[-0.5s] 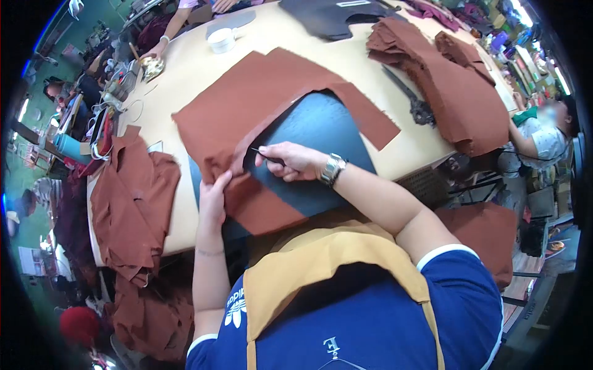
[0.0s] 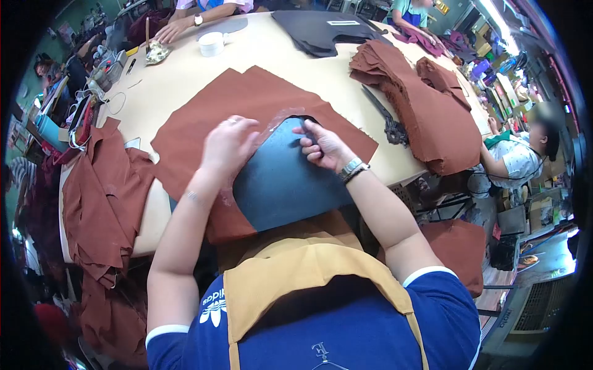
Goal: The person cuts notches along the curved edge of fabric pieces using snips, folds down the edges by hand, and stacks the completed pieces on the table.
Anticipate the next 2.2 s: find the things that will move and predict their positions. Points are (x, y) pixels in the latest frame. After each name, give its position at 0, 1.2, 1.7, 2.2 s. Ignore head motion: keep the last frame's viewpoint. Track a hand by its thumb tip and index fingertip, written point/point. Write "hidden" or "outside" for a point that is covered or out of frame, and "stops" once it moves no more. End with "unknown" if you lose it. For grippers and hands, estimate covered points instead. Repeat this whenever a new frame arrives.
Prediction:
small black snips: (307, 130) (297, 126) stops
left hand: (253, 134)/(252, 124) (263, 128)/(262, 127) stops
right hand: (308, 121)/(297, 132) (297, 114)/(288, 123) stops

